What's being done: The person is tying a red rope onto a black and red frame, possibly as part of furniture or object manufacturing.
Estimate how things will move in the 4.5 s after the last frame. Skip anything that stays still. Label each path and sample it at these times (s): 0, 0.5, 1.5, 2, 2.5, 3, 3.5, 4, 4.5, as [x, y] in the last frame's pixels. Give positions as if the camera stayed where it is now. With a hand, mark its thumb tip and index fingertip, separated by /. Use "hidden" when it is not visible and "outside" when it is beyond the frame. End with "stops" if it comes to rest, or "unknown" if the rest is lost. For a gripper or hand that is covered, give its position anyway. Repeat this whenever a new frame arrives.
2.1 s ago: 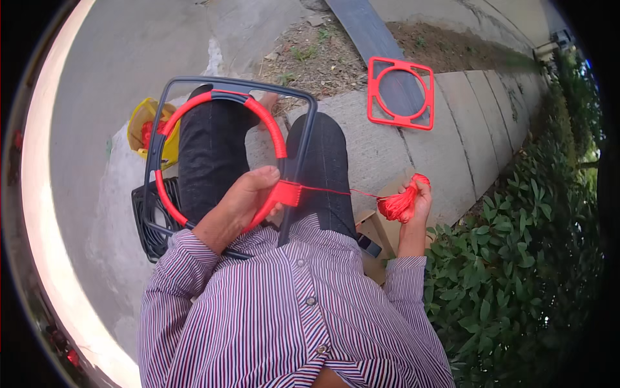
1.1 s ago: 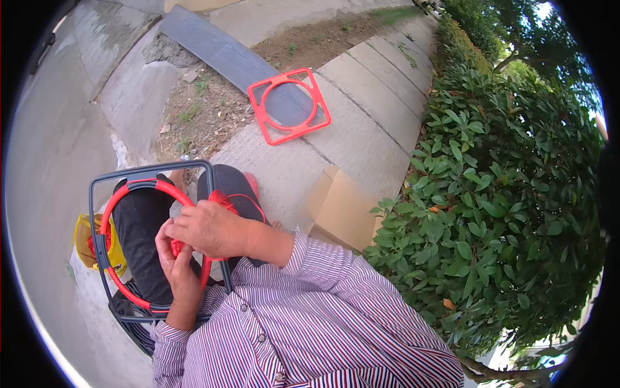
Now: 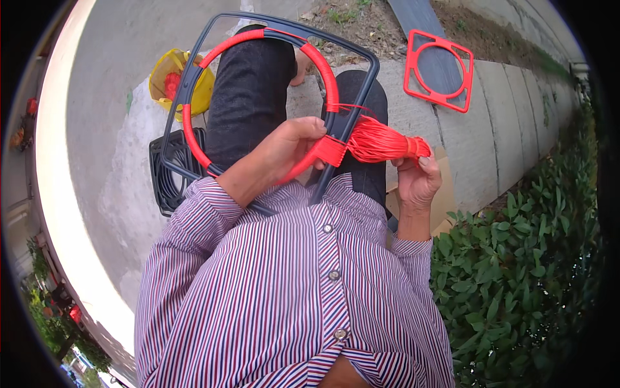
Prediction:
bundle of red rope: [385, 143] [396, 173] [500, 212] [347, 177] [339, 115] [458, 174] [381, 184] [403, 200] [406, 136]
left hand: [318, 133]/[329, 128] [329, 136]/[336, 122] [308, 106]/[320, 121] [321, 113]/[338, 124] [319, 128]/[320, 109] [310, 111]/[322, 111] [312, 131]/[336, 121] [312, 128]/[327, 129] [314, 110]/[328, 113]
right hand: [424, 161]/[412, 139] [394, 154]/[396, 137] [517, 214]/[515, 204] [344, 154]/[346, 117] [339, 133]/[347, 103] [481, 176]/[471, 163] [373, 167]/[376, 161] [413, 183]/[414, 185] [405, 126]/[420, 107]

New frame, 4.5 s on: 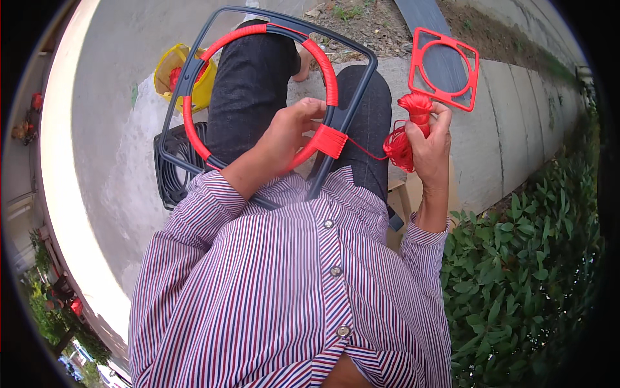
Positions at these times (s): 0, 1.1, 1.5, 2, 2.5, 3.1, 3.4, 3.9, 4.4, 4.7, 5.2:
bundle of red rope: [409, 132] [453, 202] [362, 163] [466, 181] [362, 195] [312, 105] [344, 111] [436, 146] [443, 181] [390, 163] [407, 172]
left hand: [315, 105]/[330, 108] [318, 124]/[333, 118] [328, 131]/[336, 126] [319, 113]/[325, 117] [313, 95]/[335, 110] [332, 133]/[321, 106] [321, 120]/[330, 104] [318, 103]/[329, 99] [323, 120]/[349, 116] [322, 119]/[348, 118] [323, 112]/[342, 114]
right hand: [407, 122]/[423, 103] [483, 211]/[474, 185] [355, 151]/[360, 140] [483, 162]/[482, 156] [359, 203]/[354, 161] [320, 129]/[329, 96] [359, 127]/[365, 108] [466, 164]/[467, 136] [467, 171]/[453, 150] [382, 149]/[378, 140] [407, 154]/[408, 144]

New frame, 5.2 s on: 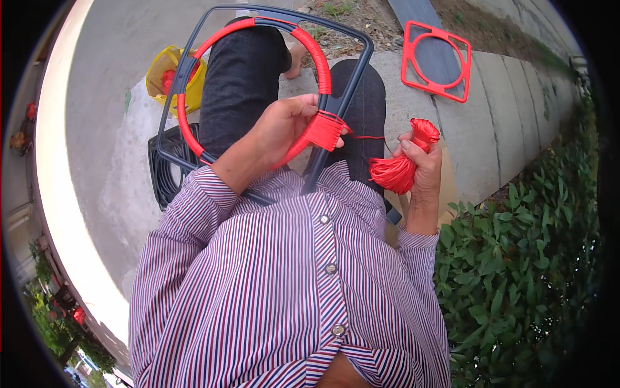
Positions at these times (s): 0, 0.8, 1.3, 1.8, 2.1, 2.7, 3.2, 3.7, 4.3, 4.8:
black square frame with red-wrapped ring: [259, 99] [263, 104] [261, 105] [262, 111] [257, 112] [259, 106] stops
bundle of red rope: [402, 163] [374, 150] [375, 144] [363, 155] [398, 151] [337, 99] [321, 102] [489, 187] [412, 179] [389, 147]
left hand: [315, 104]/[335, 107] [317, 104]/[338, 105] [317, 116]/[339, 113] [322, 123]/[327, 134] [317, 124]/[320, 133] [308, 119]/[310, 96] [320, 128]/[332, 115] [321, 117]/[334, 107] [328, 128]/[334, 123] [304, 98]/[327, 116]
right hand: [402, 145]/[402, 135] [370, 133]/[361, 120] [379, 116]/[376, 118] [348, 141]/[351, 142] [404, 122]/[397, 118] [339, 108]/[356, 71] [355, 134]/[362, 115] [511, 191]/[506, 173] [421, 163]/[419, 144] [384, 165]/[383, 138]

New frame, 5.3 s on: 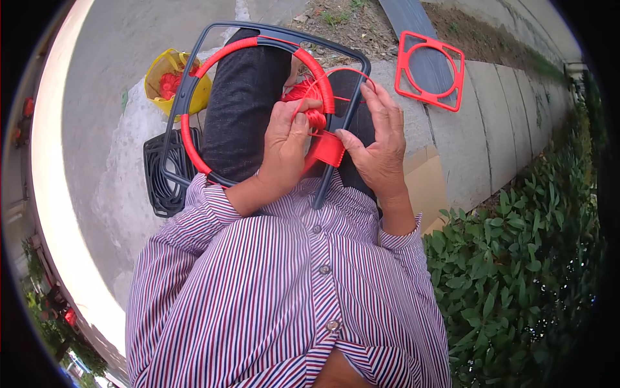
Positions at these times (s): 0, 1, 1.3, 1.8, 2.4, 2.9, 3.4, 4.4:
bundle of red rope: [306, 103] [381, 164] [371, 182] [438, 194] [342, 105] [335, 115] [456, 193] [488, 206]
left hand: [303, 112]/[317, 105] [318, 124]/[340, 118] [318, 121]/[336, 125] [313, 122]/[331, 122] [306, 125]/[314, 103] [318, 138]/[334, 120] [318, 129]/[332, 119] [319, 123]/[326, 121]
right hand: [348, 130]/[363, 90] [372, 146]/[370, 141] [368, 164]/[369, 165] [449, 181]/[446, 180] [349, 117]/[373, 88] [368, 144]/[370, 128] [474, 183]/[470, 167] [505, 203]/[503, 191]

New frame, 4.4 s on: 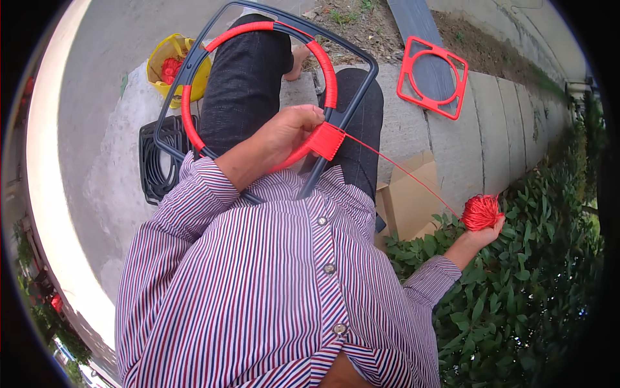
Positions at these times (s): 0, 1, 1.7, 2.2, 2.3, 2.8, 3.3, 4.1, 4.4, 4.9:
bundle of red rope: [481, 212] [346, 111] [428, 182] [402, 184] [398, 181] [390, 196] [410, 142] [302, 96] [302, 94] [358, 116]
left hand: [322, 117]/[330, 116] [329, 119]/[323, 94] [315, 116]/[329, 103] [318, 127]/[339, 116] [319, 124]/[337, 118] [320, 121]/[339, 120] [315, 104]/[326, 103] [324, 129]/[338, 116] [314, 101]/[328, 106] [322, 115]/[337, 115]
right hand: [498, 210]/[498, 199] [342, 122]/[354, 96] [446, 170]/[439, 160] [401, 168]/[404, 166] [407, 168]/[409, 167] [397, 181]/[400, 181] [407, 128]/[415, 118] [341, 141]/[349, 122] [407, 125]/[409, 119] [381, 142]/[382, 131]

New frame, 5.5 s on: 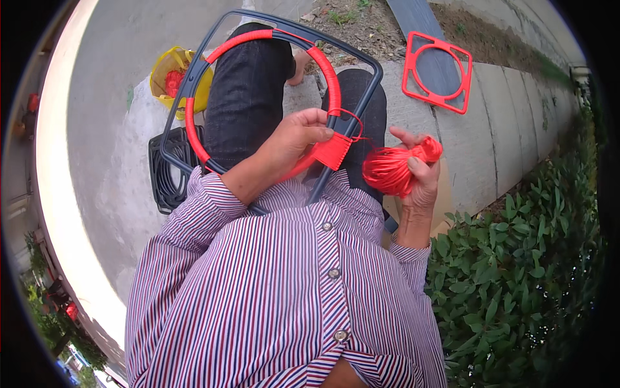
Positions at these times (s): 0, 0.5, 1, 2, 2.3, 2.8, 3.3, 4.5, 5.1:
bundle of red rope: [398, 167] [397, 189] [480, 198] [386, 137] [415, 202] [384, 174] [404, 196] [317, 91] [476, 215]
left hand: [329, 130]/[338, 123] [327, 130]/[333, 128] [317, 97]/[335, 112] [314, 114]/[319, 95] [307, 103]/[320, 105] [319, 131]/[340, 110] [324, 122]/[339, 121] [321, 137]/[334, 120] [327, 117]/[335, 114]
right hand: [415, 160]/[418, 138] [416, 168]/[417, 141] [494, 211]/[495, 188] [396, 134]/[395, 123] [432, 190]/[423, 184] [381, 165]/[377, 148] [409, 178]/[410, 179] [341, 144]/[347, 129] [492, 197]/[481, 188]

